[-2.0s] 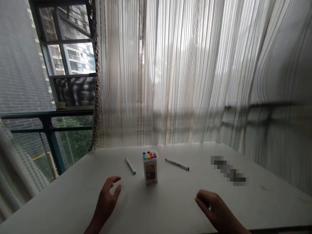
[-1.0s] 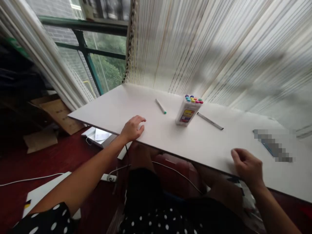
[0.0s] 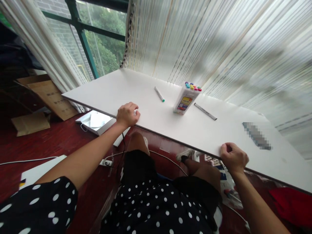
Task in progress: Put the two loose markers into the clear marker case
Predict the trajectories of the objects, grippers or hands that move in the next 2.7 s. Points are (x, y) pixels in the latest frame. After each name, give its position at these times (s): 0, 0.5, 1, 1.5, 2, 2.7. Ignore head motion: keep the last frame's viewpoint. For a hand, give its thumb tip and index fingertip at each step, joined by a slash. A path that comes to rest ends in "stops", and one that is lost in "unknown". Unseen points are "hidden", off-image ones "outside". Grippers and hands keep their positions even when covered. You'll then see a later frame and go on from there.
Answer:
white marker with black ends: (205, 112) (205, 112) (205, 112) (205, 112) (204, 111) (217, 64)
white marker with green cap: (159, 94) (159, 94) (159, 94) (159, 94) (159, 96) (173, 83)
left hand: (136, 111)/(138, 109) (136, 111)/(138, 109) (136, 158)/(136, 153) (170, 123)/(172, 123) (162, 96)/(163, 91) (173, 86)/(171, 88)
right hand: (224, 144)/(222, 145) (224, 144)/(222, 146) (206, 190)/(204, 189) unknown

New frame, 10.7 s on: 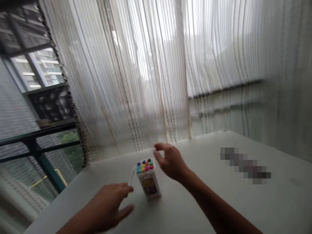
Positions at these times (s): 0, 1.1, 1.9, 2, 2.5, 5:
white marker with black ends: (149, 161) (149, 161) (149, 161) (149, 161) (149, 161) (140, 184)
white marker with green cap: (132, 175) (141, 175) (150, 136) (146, 143) (142, 156) (133, 185)
clear case of colored markers: (149, 180) (149, 180) (145, 179) (146, 179) (146, 179) (142, 183)
left hand: (128, 204)/(128, 193) (140, 181)/(141, 175) (138, 165)/(140, 157) (138, 171)/(141, 160) (137, 172)/(139, 161) (133, 180)/(142, 164)

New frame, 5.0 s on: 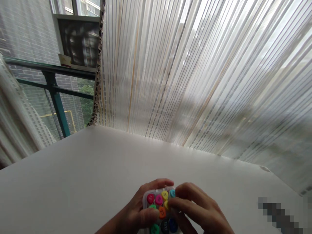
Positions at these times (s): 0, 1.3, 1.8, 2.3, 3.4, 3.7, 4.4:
left hand: (155, 214)/(170, 183) (156, 210)/(172, 182) (155, 193)/(172, 183) (157, 182)/(172, 179) (149, 182)/(161, 199) (148, 184)/(164, 194) (149, 184)/(164, 198)
right hand: (174, 211)/(165, 208) (183, 195)/(170, 198) (185, 193)/(177, 187) (182, 197)/(171, 189) (164, 204)/(157, 191) (164, 201)/(157, 191) (206, 193)/(193, 185)

